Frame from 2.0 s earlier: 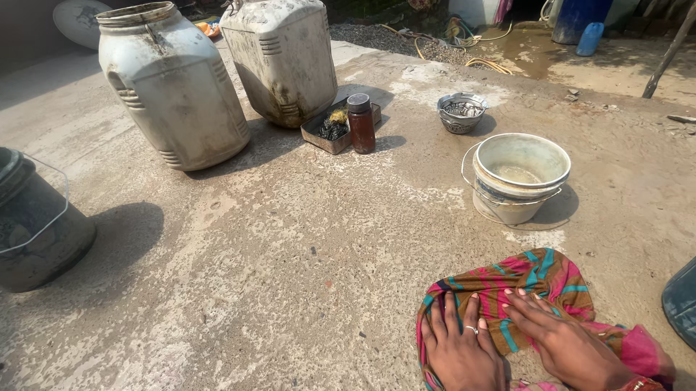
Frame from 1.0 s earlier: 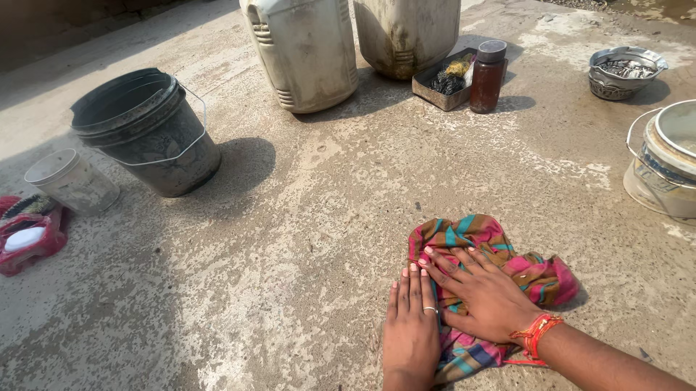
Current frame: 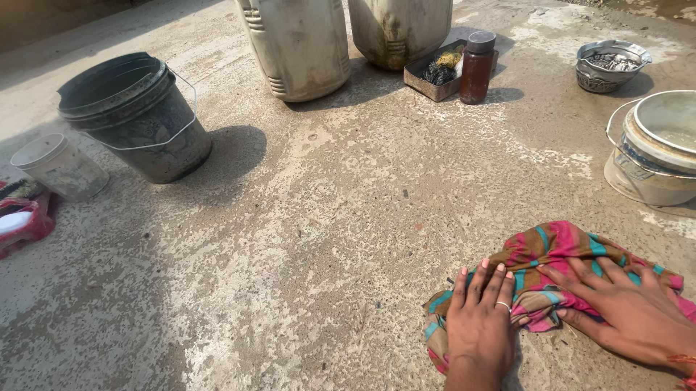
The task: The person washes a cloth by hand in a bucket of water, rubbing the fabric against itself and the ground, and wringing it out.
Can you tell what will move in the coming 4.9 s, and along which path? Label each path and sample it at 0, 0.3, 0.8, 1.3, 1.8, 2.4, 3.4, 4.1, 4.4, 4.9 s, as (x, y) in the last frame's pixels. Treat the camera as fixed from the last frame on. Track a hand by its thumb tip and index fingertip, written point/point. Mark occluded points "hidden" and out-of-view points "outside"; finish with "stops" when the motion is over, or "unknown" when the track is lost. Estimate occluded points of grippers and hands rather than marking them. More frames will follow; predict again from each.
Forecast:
striped pink, brown and teal cloth: (549, 285) (518, 254) (450, 246) (346, 255) (371, 261) (497, 285) (532, 310) (442, 338) (438, 340) (427, 328)
left hand: (528, 317)/(507, 272) (439, 287)/(440, 246) (378, 270)/(370, 238) (276, 298)/(265, 278) (376, 287)/(353, 261) (544, 331)/(515, 296) (547, 386)/(523, 335) (397, 373)/(394, 354) (410, 378)/(387, 338) (403, 344)/(381, 303)
right hand: (568, 320)/(560, 277) (482, 287)/(474, 246) (402, 269)/(396, 234) (296, 304)/(285, 274) (398, 270)/(373, 244) (569, 304)/(539, 269) (573, 383)/(555, 328) outside/(421, 368) (450, 390)/(411, 338) (444, 331)/(405, 301)

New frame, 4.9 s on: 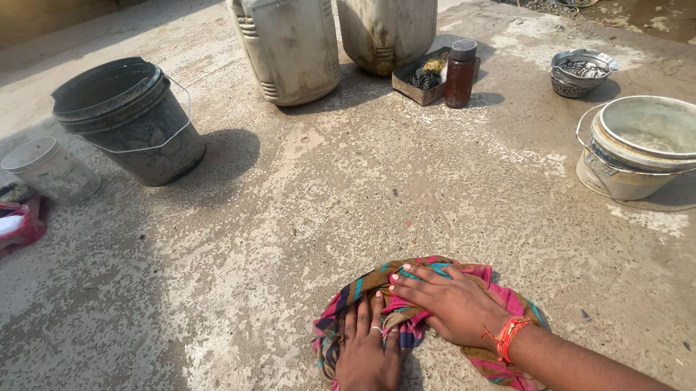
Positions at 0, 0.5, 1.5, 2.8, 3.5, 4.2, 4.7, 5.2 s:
striped pink, brown and teal cloth: (419, 313) (479, 320) outside outside outside (669, 377) (438, 368) outside
left hand: (396, 329)/(375, 292) (492, 364)/(481, 306) outside outside outside outside outside outside
right hand: (434, 315)/(397, 288) (566, 316)/(537, 279) unknown

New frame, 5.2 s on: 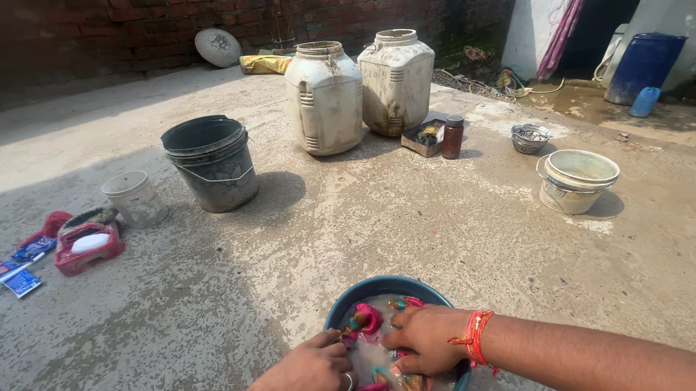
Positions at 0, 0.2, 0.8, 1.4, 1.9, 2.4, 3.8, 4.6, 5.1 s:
striped pink, brown and teal cloth: (378, 337) (337, 352) (300, 373) (302, 351) (311, 375) (297, 362) (307, 379) (322, 364) (291, 338)
blue bucket of water: (397, 340) (343, 363) outside outside stops
left hand: (346, 387)/(340, 383) outside outside outside outside/(304, 379) outside (298, 356)/(294, 352) (314, 325)/(317, 334) (278, 285)/(331, 303)
right hand: (400, 373)/(384, 346) (358, 382)/(353, 357) (325, 386)/(315, 363) outside/(331, 372) (309, 377)/(298, 355) outside (315, 369)/(309, 357) (332, 362)/(315, 340) (274, 293)/(256, 298)

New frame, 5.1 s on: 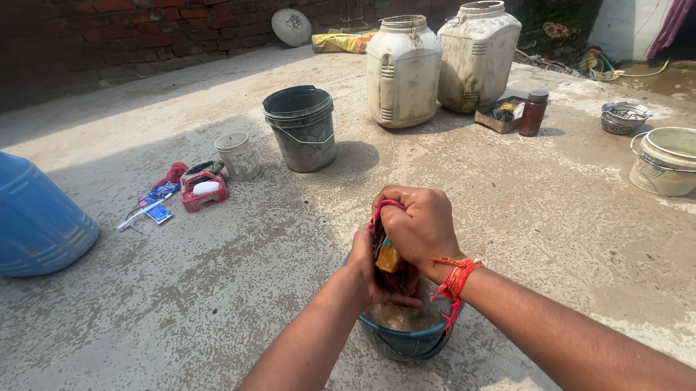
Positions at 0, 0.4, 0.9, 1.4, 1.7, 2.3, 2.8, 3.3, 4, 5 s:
striped pink, brown and teal cloth: (391, 255) (399, 253) (405, 264) (415, 271) (413, 274) (416, 274) (405, 274) (405, 274) (425, 272) outside
left hand: (375, 218)/(416, 240) (372, 217)/(407, 230) (387, 218)/(406, 226) (401, 221)/(402, 246) (401, 230)/(407, 254) (390, 229)/(404, 250) (400, 244)/(419, 253) (384, 251)/(390, 267) (407, 234)/(400, 258) outside
right hand: (392, 207)/(375, 212) (406, 202)/(397, 202) (405, 213)/(393, 234) (420, 235)/(417, 244) (417, 246)/(411, 252) (409, 238)/(405, 245) (411, 246)/(403, 252) (417, 245)/(409, 259) (438, 241)/(427, 251) outside

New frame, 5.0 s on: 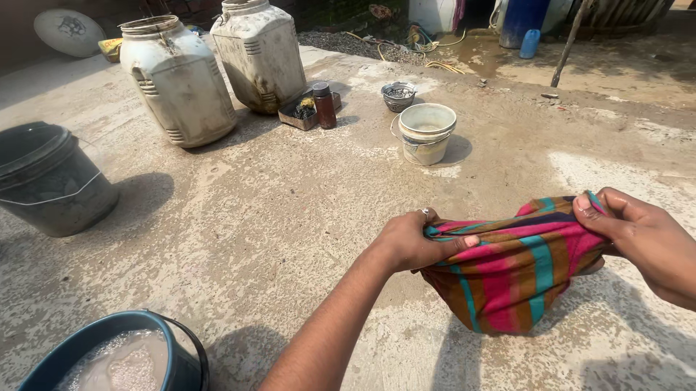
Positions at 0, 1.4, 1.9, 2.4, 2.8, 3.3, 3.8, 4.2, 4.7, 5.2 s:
striped pink, brown and teal cloth: (511, 261) (509, 256) (511, 242) (497, 233) (464, 252) (390, 294) (392, 284) (399, 280) (401, 281) (394, 267)
left hand: (475, 248)/(436, 228) (508, 275)/(480, 257) (501, 256)/(481, 228) (470, 244)/(460, 224) (408, 292)/(406, 266) (353, 328)/(341, 311) (384, 321)/(370, 301) (391, 314)/(378, 289) (406, 314)/(380, 280) (395, 305)/(371, 281)
right hand: (582, 205)/(580, 225) (511, 289)/(504, 260) (502, 260)/(493, 238) (485, 241)/(480, 220) (449, 284)/(436, 262) (394, 339)/(378, 323) (413, 318)/(396, 298) (409, 304)/(392, 287) (406, 308)/(391, 285) (418, 285)/(399, 270)

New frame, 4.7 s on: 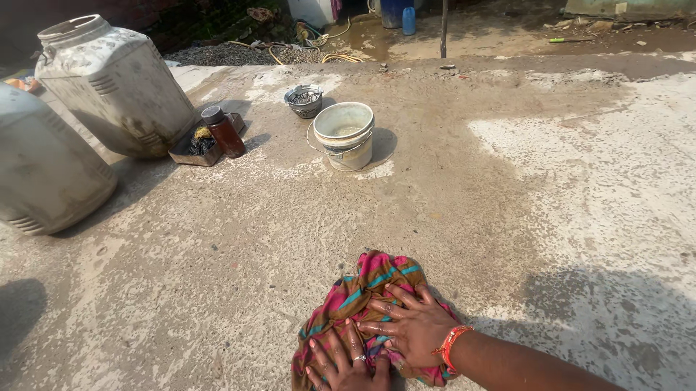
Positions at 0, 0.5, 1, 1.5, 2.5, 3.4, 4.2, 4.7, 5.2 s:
striped pink, brown and teal cloth: (372, 315) (358, 296) (381, 249) (383, 205) (380, 196) (351, 302) (387, 212) (390, 183) (390, 183)
left hand: (386, 349)/(347, 322) (370, 335)/(336, 317) (403, 257)/(362, 248) (408, 209)/(372, 197) (381, 229)/(368, 208) (354, 338)/(345, 328) (425, 223)/(380, 204) (423, 201)/(385, 175) (402, 206)/(386, 186)
right hand: (388, 352)/(362, 326) (394, 317)/(366, 306) (406, 251)/(385, 245) (403, 197)/(384, 192) (394, 214)/(373, 201) (404, 327)/(362, 323) (418, 197)/(382, 201) (409, 174)/(391, 167) (408, 191)/(387, 175)

